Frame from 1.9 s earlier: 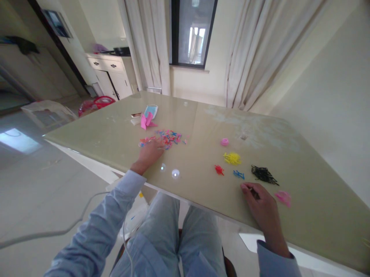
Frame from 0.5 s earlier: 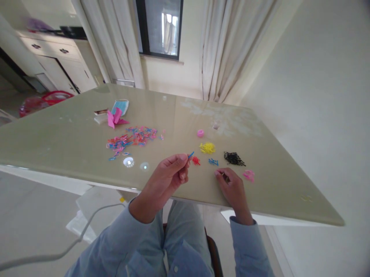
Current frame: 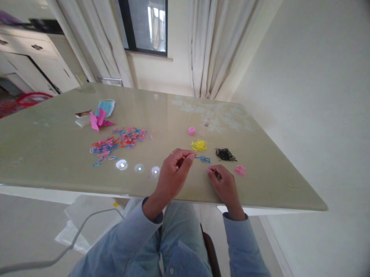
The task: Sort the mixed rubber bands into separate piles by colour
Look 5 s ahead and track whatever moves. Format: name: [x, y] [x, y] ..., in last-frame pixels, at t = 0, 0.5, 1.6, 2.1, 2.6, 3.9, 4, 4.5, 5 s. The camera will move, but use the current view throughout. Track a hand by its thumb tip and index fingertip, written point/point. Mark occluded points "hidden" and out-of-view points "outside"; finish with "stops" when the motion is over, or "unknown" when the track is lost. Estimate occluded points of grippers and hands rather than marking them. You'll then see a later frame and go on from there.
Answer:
blue rubber band: hidden hidden hidden hidden [130, 147] [147, 136] [154, 139] [175, 163] [208, 161]
left hand: [196, 155]/[197, 157] [205, 158]/[205, 161] [146, 160]/[151, 162] [145, 162]/[149, 166] [147, 164]/[149, 170] [146, 163]/[151, 166] stops
right hand: [210, 169]/[208, 172] [213, 168]/[211, 172] [198, 162]/[200, 165] [136, 147]/[134, 146] [134, 147]/[133, 148] [150, 137]/[155, 139] [157, 141]/[162, 143] [181, 165]/[182, 165] [210, 161]/[209, 161]

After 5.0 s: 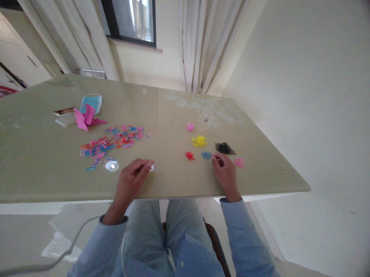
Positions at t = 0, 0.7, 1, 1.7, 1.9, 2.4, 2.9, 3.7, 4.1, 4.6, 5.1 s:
blue rubber band: [91, 168] [91, 168] [93, 167] [100, 161] [127, 158] [195, 149] [211, 151] hidden hidden hidden hidden
left hand: [152, 164]/[154, 165] [148, 161]/[152, 164] [103, 164]/[105, 159] [99, 163]/[101, 165] [127, 160]/[131, 158] [197, 152]/[199, 155] [211, 150]/[211, 153] [169, 160]/[171, 160] [158, 169]/[162, 171] [160, 174]/[165, 163] [161, 173]/[165, 165]
right hand: [213, 156]/[211, 156] [205, 167]/[203, 168] [204, 168]/[202, 169] [204, 167]/[203, 167] [204, 167]/[203, 168] [205, 166]/[203, 169] [208, 166]/[204, 168] [208, 165]/[205, 168] [192, 164]/[191, 166] [115, 160]/[111, 159] [117, 153]/[116, 159]

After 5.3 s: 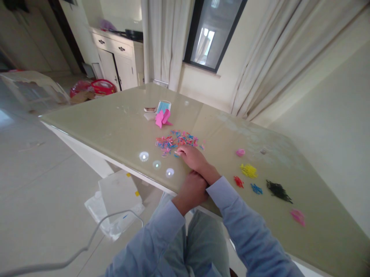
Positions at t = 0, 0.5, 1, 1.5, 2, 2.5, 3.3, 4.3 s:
light pink rubber band: [177, 153] [203, 156] [241, 171] [270, 194] [297, 212] hidden hidden hidden
left hand: [209, 187]/[212, 182] [208, 182]/[210, 181] [210, 180]/[210, 183] [211, 180]/[210, 181] [212, 182]/[209, 180] [211, 181]/[209, 179] [209, 179]/[210, 180] [166, 156]/[164, 153]
right hand: [180, 152]/[178, 155] [204, 159]/[201, 161] [245, 175]/[241, 173] [275, 200]/[269, 195] [300, 212]/[296, 211] [306, 213]/[297, 211] [253, 203]/[247, 201] [235, 200]/[230, 198]

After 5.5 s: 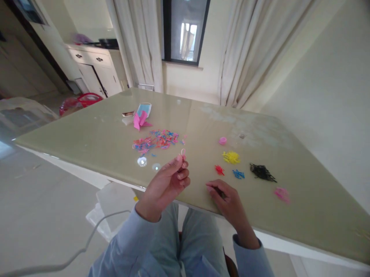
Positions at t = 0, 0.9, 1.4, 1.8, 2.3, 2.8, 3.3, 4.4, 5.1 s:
light pink rubber band: [183, 153] [285, 188] [285, 193] hidden hidden hidden hidden hidden hidden
blue rubber band: [154, 155] [154, 155] [154, 155] [154, 155] [154, 155] [154, 155] [154, 155] [214, 160] [243, 176]
left hand: [183, 157]/[183, 160] [279, 182]/[276, 186] [280, 190]/[278, 193] [285, 187]/[283, 192] [205, 176]/[206, 177] [186, 180]/[188, 181] [185, 184]/[188, 185] [185, 180]/[188, 181] [186, 178]/[187, 180]

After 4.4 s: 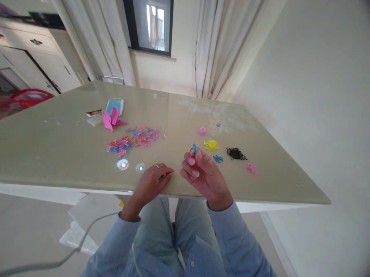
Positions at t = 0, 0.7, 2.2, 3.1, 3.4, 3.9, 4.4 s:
blue rubber band: [195, 149] [222, 159] hidden hidden hidden hidden hidden
pink rubber band: hidden hidden hidden [206, 152] [230, 156] [253, 166] hidden
left hand: [171, 173]/[174, 174] [172, 172]/[174, 173] [142, 145]/[143, 147] [207, 156]/[206, 161] [234, 155]/[231, 159] [248, 163]/[249, 168] [251, 158]/[253, 161]
right hand: [196, 153]/[195, 158] [225, 158]/[223, 160] [216, 171]/[213, 172] [216, 172]/[212, 172] [216, 173]/[213, 173] [215, 177]/[209, 171] [216, 177]/[212, 177]

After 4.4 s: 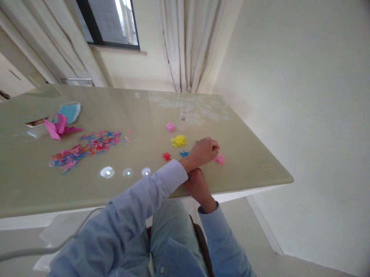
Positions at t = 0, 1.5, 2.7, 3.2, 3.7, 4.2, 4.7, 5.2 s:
pink rubber band: hidden [108, 144] [106, 151] [134, 154] [191, 160] [219, 160] [221, 160] hidden
left hand: [215, 149]/[218, 152] [123, 169]/[129, 170] [121, 169]/[127, 167] [120, 169]/[126, 168] [121, 169]/[126, 169] stops
right hand: [181, 174]/[178, 175] [109, 147]/[107, 149] [102, 153]/[112, 156] [130, 158]/[138, 159] [188, 159]/[190, 161] [219, 158]/[220, 160] [225, 160]/[224, 158] [227, 158]/[222, 158]

